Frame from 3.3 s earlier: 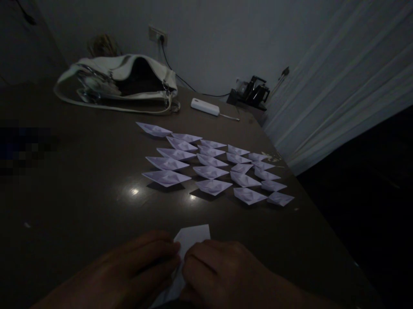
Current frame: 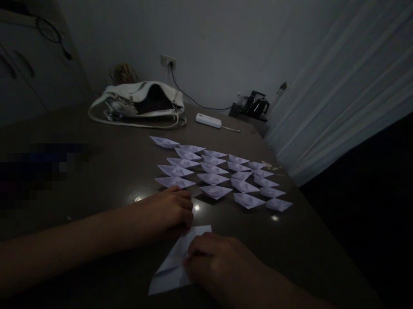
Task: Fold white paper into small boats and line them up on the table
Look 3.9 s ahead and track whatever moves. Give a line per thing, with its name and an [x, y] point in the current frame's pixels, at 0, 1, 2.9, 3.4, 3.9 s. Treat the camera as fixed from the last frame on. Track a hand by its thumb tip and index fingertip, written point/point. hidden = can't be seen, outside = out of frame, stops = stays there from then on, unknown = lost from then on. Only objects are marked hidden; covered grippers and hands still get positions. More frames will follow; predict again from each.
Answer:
left hand: [188, 229]/[187, 236] [172, 260]/[162, 264] [186, 219]/[186, 231] [170, 242]/[170, 253] [150, 262]/[150, 271]

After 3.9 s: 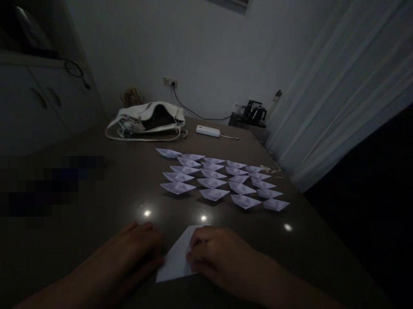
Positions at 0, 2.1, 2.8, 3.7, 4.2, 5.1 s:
folded white paper sheet: [183, 253] [193, 250] [189, 253] [186, 251] [187, 258] [189, 253]
left hand: [157, 254]/[157, 263] [159, 305]/[185, 271] outside/[184, 277] outside/[186, 284] unknown
right hand: [194, 266]/[188, 271] [189, 221]/[188, 224] [184, 231]/[186, 234] [165, 264]/[171, 261] [177, 238]/[177, 237] [192, 243]/[194, 222]

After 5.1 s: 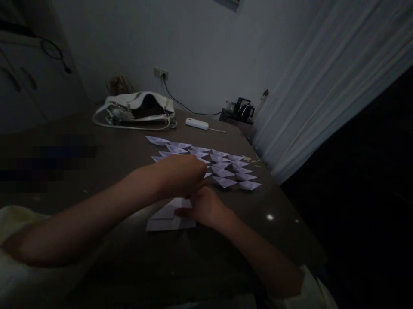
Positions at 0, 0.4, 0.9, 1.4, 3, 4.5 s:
left hand: [199, 182]/[193, 189] [159, 209]/[167, 216] [163, 214]/[170, 219] [157, 212]/[171, 214] [159, 207]/[169, 216] [153, 210]/[173, 213]
right hand: [176, 212]/[179, 197] [180, 212]/[188, 198] [182, 209]/[186, 199] [180, 203]/[181, 199] [175, 213]/[172, 216] [174, 208]/[168, 207]

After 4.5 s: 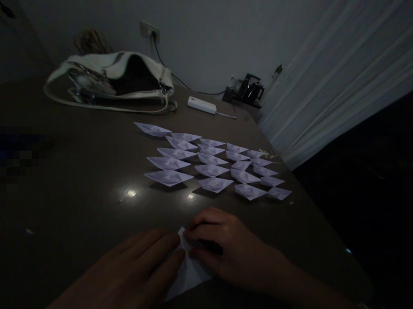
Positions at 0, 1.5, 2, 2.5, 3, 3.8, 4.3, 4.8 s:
left hand: [157, 262]/[188, 257] [160, 267]/[191, 257] [156, 267]/[190, 250] [155, 269]/[188, 254] [149, 270]/[188, 253] [148, 272]/[189, 256] [152, 271]/[191, 253] [155, 269]/[189, 251]
right hand: [191, 250]/[180, 247] [193, 244]/[179, 243] [195, 244]/[191, 247] [184, 232]/[190, 230] [191, 235]/[195, 230] [200, 247]/[205, 240] [192, 270]/[194, 259] [195, 264]/[204, 270]

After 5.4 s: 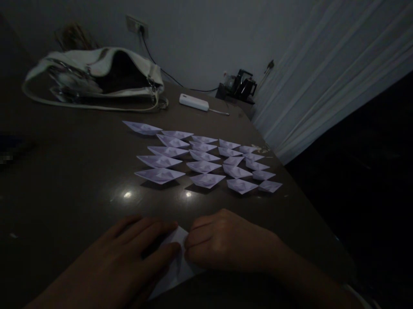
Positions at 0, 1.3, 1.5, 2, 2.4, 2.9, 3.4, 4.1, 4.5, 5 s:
left hand: [145, 265]/[182, 248] [145, 269]/[184, 252] [147, 267]/[183, 251] [144, 270]/[182, 251] [158, 254]/[180, 254] [157, 248]/[181, 253] [148, 247]/[179, 257] stops
right hand: [189, 257]/[197, 261] [185, 233]/[187, 238] [191, 240]/[196, 243] [204, 250]/[211, 252] [188, 220]/[189, 218] [186, 229]/[187, 230] [189, 263]/[196, 257] [186, 226]/[190, 226] [190, 255]/[200, 253] [190, 245]/[193, 241]

